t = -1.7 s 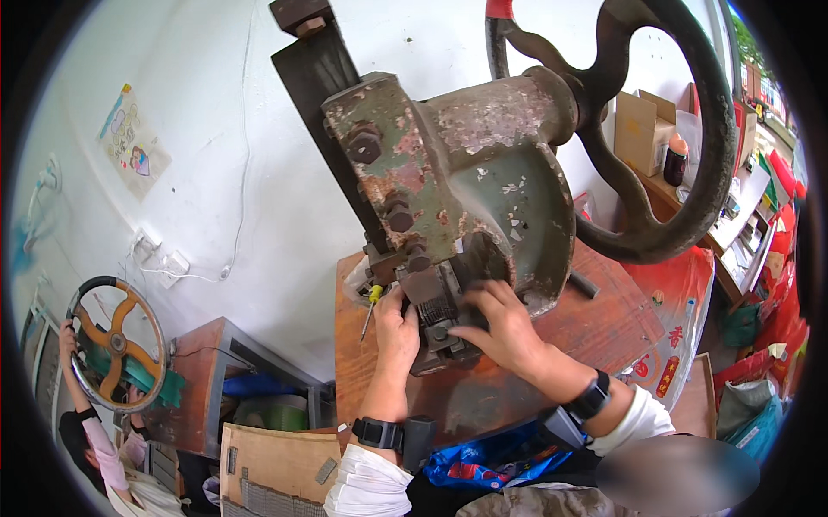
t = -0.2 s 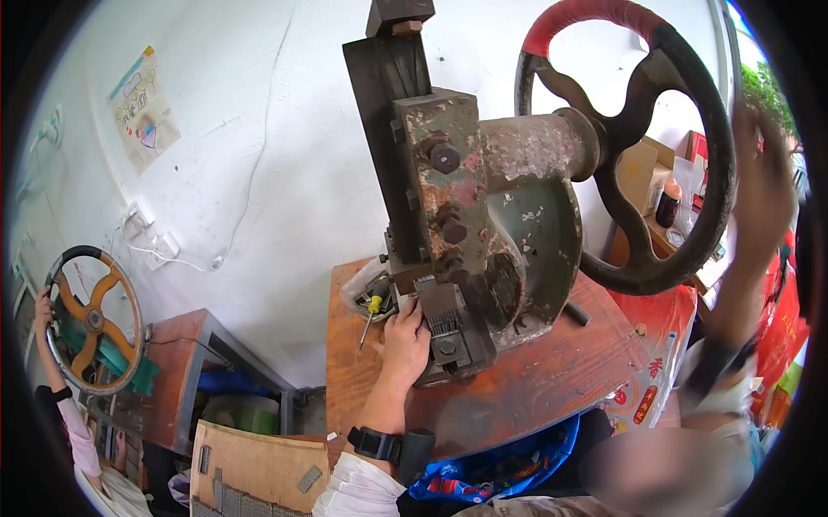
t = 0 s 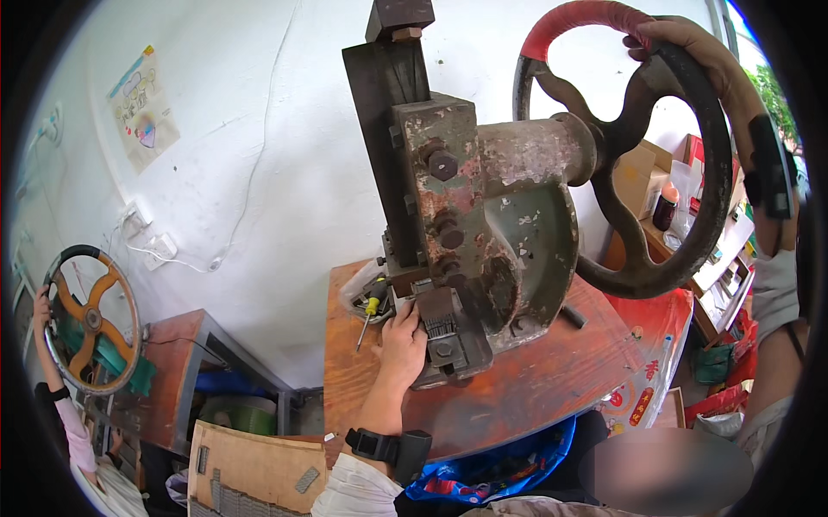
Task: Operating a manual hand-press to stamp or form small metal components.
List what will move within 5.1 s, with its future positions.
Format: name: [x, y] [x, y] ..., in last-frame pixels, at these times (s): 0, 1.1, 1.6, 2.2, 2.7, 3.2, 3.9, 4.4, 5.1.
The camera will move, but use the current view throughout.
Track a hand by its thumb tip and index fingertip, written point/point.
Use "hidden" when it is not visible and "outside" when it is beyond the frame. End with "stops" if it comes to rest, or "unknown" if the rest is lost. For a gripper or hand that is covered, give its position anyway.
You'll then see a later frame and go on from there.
stack of small metal strips: [440, 328] [438, 331] [413, 319] [376, 413] [441, 425] [457, 413] hidden hidden hidden
left hand: [422, 327]/[423, 303] [418, 338]/[423, 309] [443, 327]/[420, 312] [390, 422]/[373, 406] [451, 438]/[422, 400] [465, 420]/[445, 399] [397, 483]/[394, 474] [219, 495]/[207, 489] [230, 504]/[216, 490]
right hand: [660, 42]/[653, 43] [691, 230]/[694, 215] unknown

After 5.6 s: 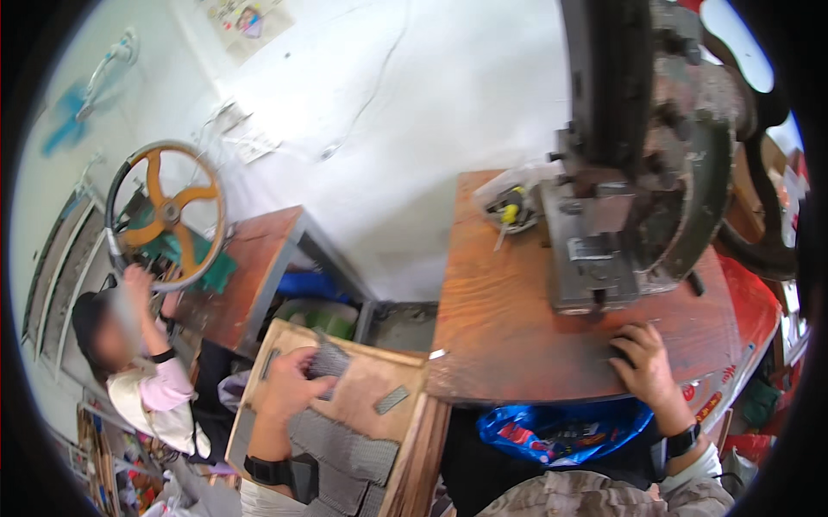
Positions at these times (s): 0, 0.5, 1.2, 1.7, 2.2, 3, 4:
stack of small metal strips: [327, 362] [579, 354] [541, 347] [578, 292] [605, 243] stops
left hand: [335, 383]/[322, 357] [549, 378]/[550, 345] [520, 364]/[502, 342] [587, 235]/[567, 231] [552, 233]/[554, 223] [557, 245]/[559, 222] [564, 257]/[564, 229]
right hand: [616, 362]/[617, 343] [594, 354]/[590, 331] [598, 361]/[600, 342] [592, 364]/[593, 347] [620, 345]/[622, 328] [628, 272]/[621, 258] unknown

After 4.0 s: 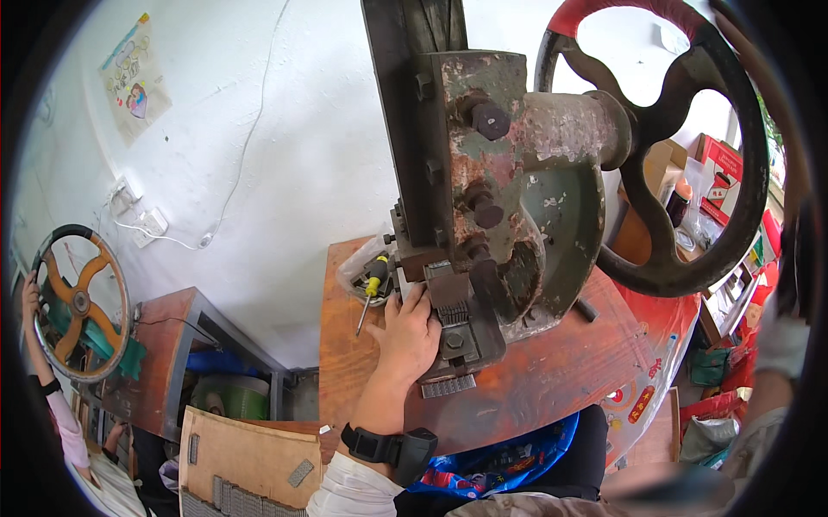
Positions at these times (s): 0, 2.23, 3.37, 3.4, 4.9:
stack of small metal strips: [453, 313] [388, 396] [472, 407] [472, 407] hidden
left hand: [430, 321]/[427, 293] [401, 406]/[388, 390] [484, 417]/[465, 388] [481, 420]/[463, 393] [453, 393]/[448, 381]

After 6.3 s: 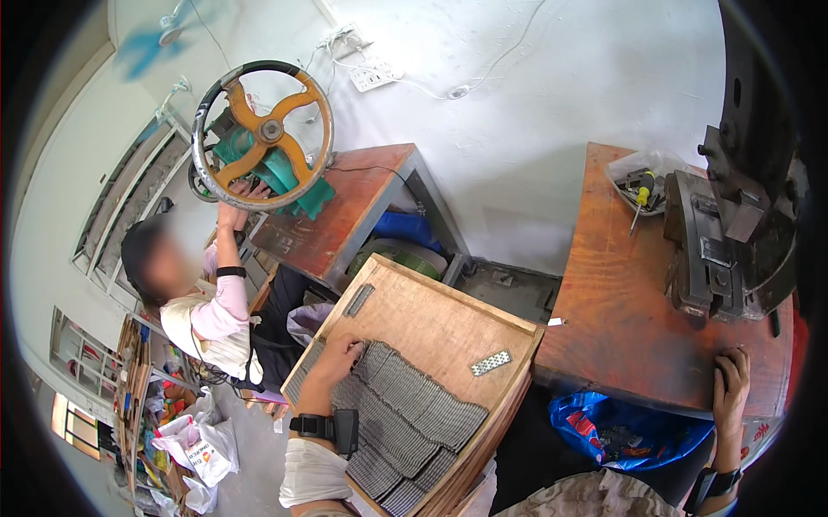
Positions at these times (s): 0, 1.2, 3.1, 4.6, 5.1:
stack of small metal strips: [367, 357] [594, 286] [720, 249] [719, 256] [711, 225]
left hand: [365, 356]/[364, 344] [550, 294]/[543, 272] [681, 248]/[693, 217] [685, 252]/[696, 217] [712, 251]/[693, 230]
right hand: [722, 374]/[723, 363] [708, 376]/[714, 363] [706, 272]/[725, 237] unknown

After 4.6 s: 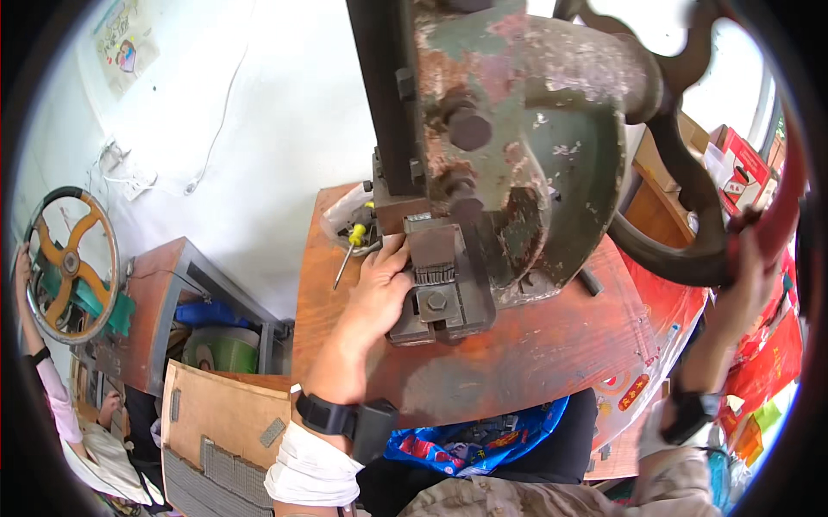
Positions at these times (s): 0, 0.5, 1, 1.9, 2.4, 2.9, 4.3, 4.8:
stack of small metal strips: [435, 273] [403, 250] [348, 346] [423, 370] [414, 381] [419, 377] hidden hidden
left hand: [409, 276]/[417, 234] [436, 265]/[413, 250] [366, 361]/[346, 343] [425, 388]/[408, 355] [430, 394]/[378, 349] [425, 395]/[402, 365] [210, 434]/[200, 427] [220, 461]/[210, 446]

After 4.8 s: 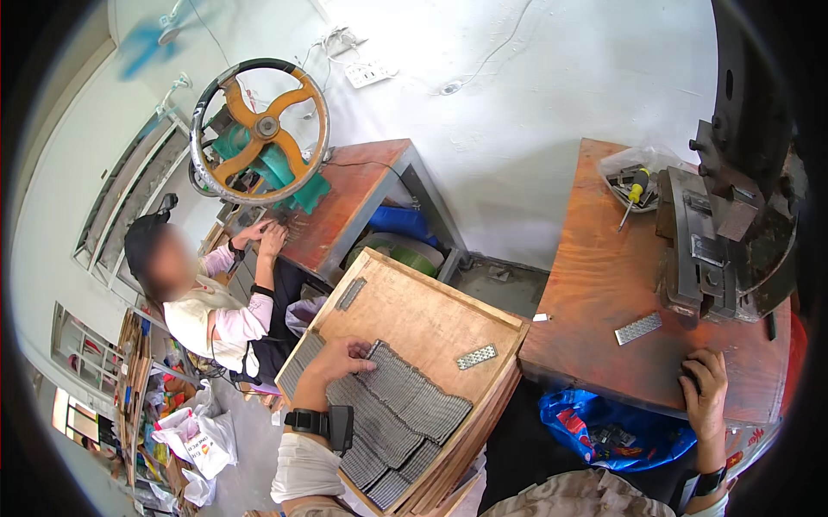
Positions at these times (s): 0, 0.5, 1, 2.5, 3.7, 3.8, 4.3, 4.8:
stack of small metal strips: [376, 358] [373, 354] [530, 333] [642, 350] [637, 371] [634, 371] [638, 361] [642, 348]
left hand: [372, 365]/[367, 346] [374, 369]/[369, 345] [519, 350]/[518, 316] [627, 368]/[635, 328] [617, 389]/[621, 363] [617, 388]/[621, 363] [624, 377]/[625, 344] [626, 368]/[626, 324]
right hand: [687, 381]/[691, 367] [688, 377]/[692, 365] [677, 381]/[684, 368] [635, 373]/[663, 315] [657, 350]/[650, 334] [654, 351]/[646, 336] [649, 352]/[647, 336] [649, 379]/[654, 365]

